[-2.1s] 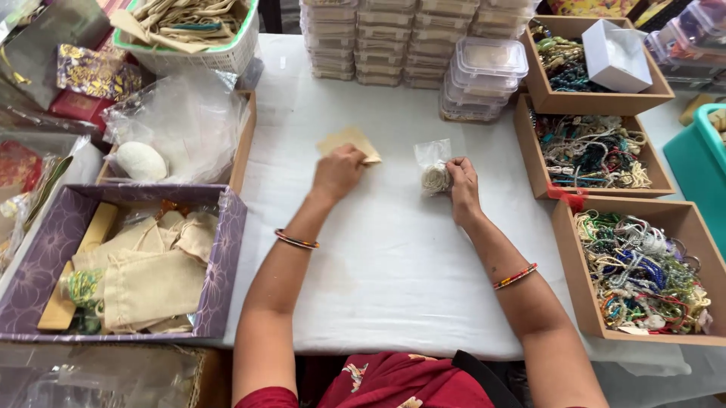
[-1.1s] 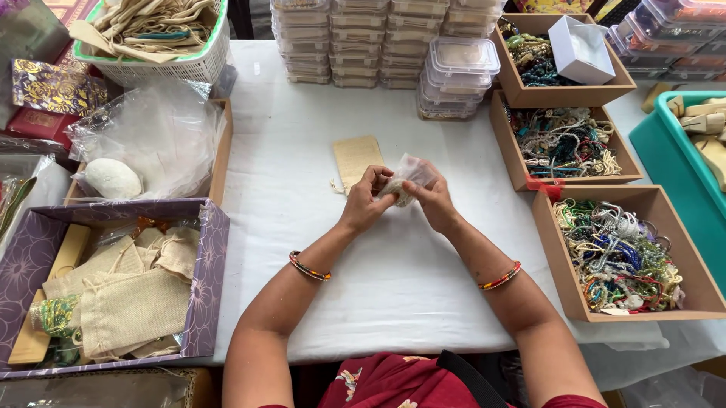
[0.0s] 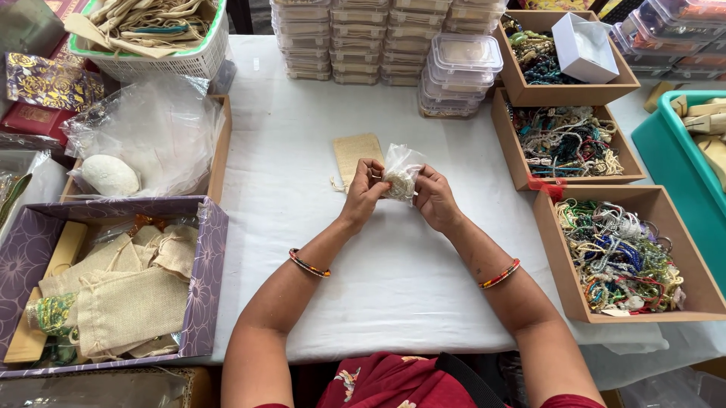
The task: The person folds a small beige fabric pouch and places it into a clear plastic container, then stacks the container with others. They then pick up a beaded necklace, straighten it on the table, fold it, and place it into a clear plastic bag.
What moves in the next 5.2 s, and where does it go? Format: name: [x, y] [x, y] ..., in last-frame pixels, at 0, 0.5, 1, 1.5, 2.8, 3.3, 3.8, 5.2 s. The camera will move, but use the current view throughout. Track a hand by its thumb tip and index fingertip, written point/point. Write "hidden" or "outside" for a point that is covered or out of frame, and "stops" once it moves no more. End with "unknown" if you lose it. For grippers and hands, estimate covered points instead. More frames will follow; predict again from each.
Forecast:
left hand: [386, 183]/[381, 168] [400, 189]/[385, 169] [367, 192]/[361, 168] [365, 176]/[363, 176] [354, 177]/[366, 158] [369, 189]/[383, 180] [364, 188]/[382, 176] [366, 189]/[365, 175]
right hand: [415, 173]/[406, 166] [405, 183]/[413, 154] [403, 179]/[413, 174] [394, 180]/[407, 179] [366, 181]/[359, 168] [381, 176]/[380, 159] [374, 184]/[378, 156] [371, 185]/[373, 174]

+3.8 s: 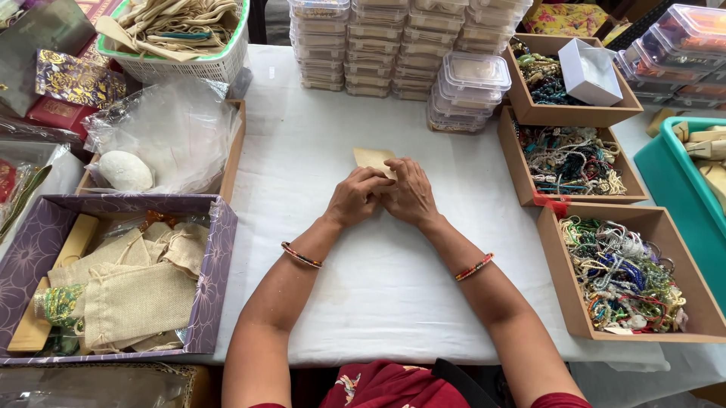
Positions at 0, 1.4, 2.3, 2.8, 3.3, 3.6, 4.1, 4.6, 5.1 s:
small beige fabric pouch: [373, 163] [380, 166] [375, 172] [373, 168] [370, 158] [383, 170] [370, 179] [373, 175] [379, 179]
left hand: [373, 193]/[391, 182] [375, 195]/[374, 181] [369, 195]/[367, 191] [342, 163]/[352, 162] [350, 161]/[348, 125] [373, 158]/[375, 136] [357, 176]/[355, 163] [351, 172]/[363, 168] [365, 168]/[351, 176]
right hand: [382, 190]/[388, 163] [379, 191]/[382, 181] [377, 181]/[381, 156] [367, 198]/[370, 193] [388, 176]/[401, 150] [382, 183]/[386, 170] [373, 190]/[379, 154] [373, 189]/[393, 152] [399, 170]/[408, 151]

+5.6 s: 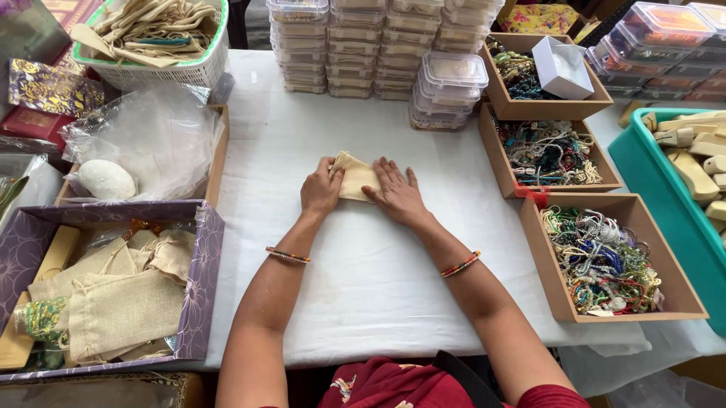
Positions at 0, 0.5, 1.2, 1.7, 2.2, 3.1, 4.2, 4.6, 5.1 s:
small beige fabric pouch: [358, 178] [346, 178] [352, 181] [360, 183] [358, 181] [361, 166] [349, 164] stops
left hand: [343, 167]/[336, 163] [335, 168]/[323, 143] [334, 170]/[316, 142] [332, 171]/[315, 142] [334, 168]/[319, 143] [340, 162]/[343, 145] [332, 172]/[333, 167] [346, 178]/[346, 180] [349, 187]/[348, 181]
right hand: [364, 188]/[376, 161] [347, 203]/[355, 165] [338, 155]/[348, 133] [353, 132]/[362, 106] [350, 147]/[359, 121] [371, 166]/[369, 160] [378, 188]/[373, 185] [375, 180]/[363, 178] [364, 189]/[372, 181]

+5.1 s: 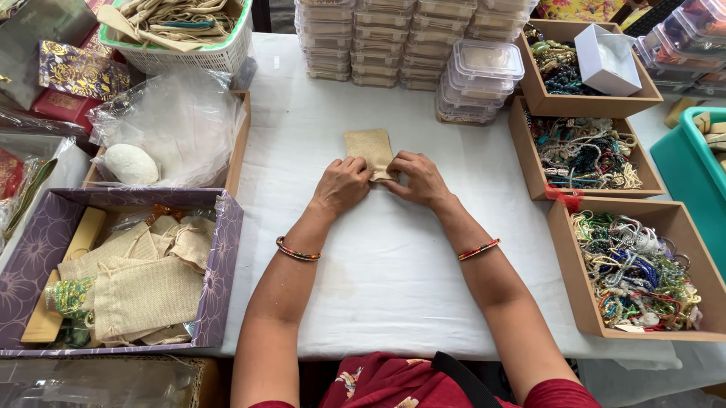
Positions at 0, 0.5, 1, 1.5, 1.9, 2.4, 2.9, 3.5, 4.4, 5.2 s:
small beige fabric pouch: [369, 153] [370, 153] [372, 163] [372, 165] [377, 164] [375, 163] [377, 166] [376, 163] [376, 175] [383, 178]
left hand: [368, 180]/[367, 173] [371, 181]/[369, 173] [378, 182]/[377, 166] [369, 184]/[373, 172] [368, 182]/[372, 173] [362, 174]/[371, 167] [365, 163]/[369, 139] [371, 169]/[370, 160] [373, 163]/[360, 168] [376, 168]/[364, 160]
right hand: [384, 183]/[392, 175] [389, 181]/[379, 158] [387, 171]/[383, 160] [380, 181]/[374, 169] [386, 177]/[379, 168] [386, 175]/[382, 168] [385, 167]/[386, 160] [386, 169]/[388, 163] [385, 162]/[386, 164] [397, 152]/[395, 145]

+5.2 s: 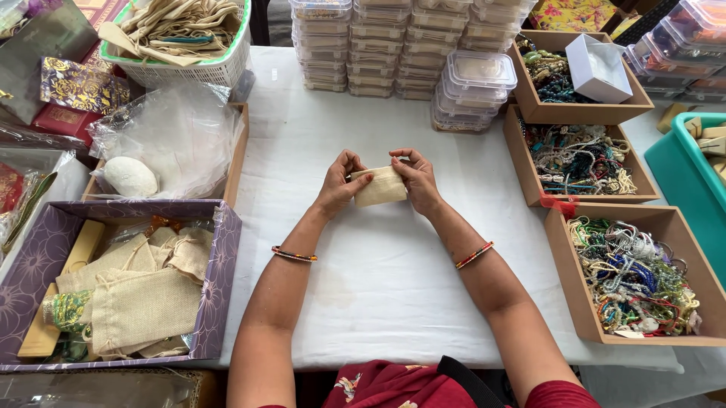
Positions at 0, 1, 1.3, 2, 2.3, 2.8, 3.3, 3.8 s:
small beige fabric pouch: [380, 186] [388, 188] [385, 183] [372, 167] [383, 171] [389, 181] [383, 172] [365, 155]
left hand: [373, 175]/[361, 168] [380, 195]/[392, 172] [381, 191]/[387, 161] [362, 173]/[364, 156] [375, 175]/[371, 176] [381, 185]/[371, 186] [374, 177]/[364, 173] [367, 171]/[363, 145]
right hand: [393, 160]/[391, 153] [403, 148]/[394, 155] [394, 154]/[393, 153] [378, 175]/[370, 170] [393, 155]/[389, 153] [406, 143]/[395, 158] [416, 141]/[383, 153] [369, 188]/[381, 143]

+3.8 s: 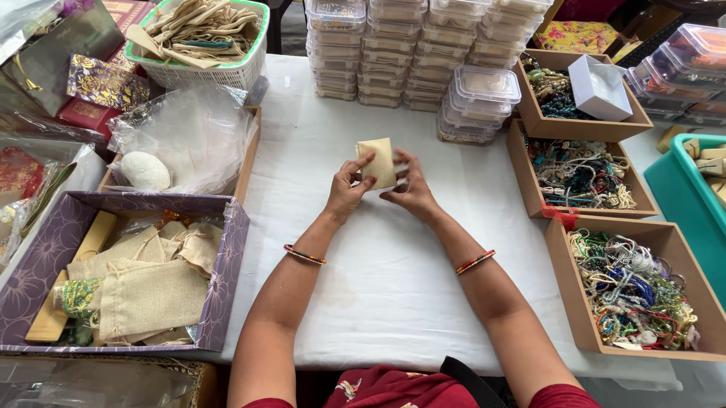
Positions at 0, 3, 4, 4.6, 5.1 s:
small beige fabric pouch: [377, 163] [387, 168] [385, 177] stops
right hand: [380, 196]/[393, 152] [400, 175]/[402, 170] [397, 179]/[394, 174] [396, 194]/[398, 192] [403, 182]/[427, 140]

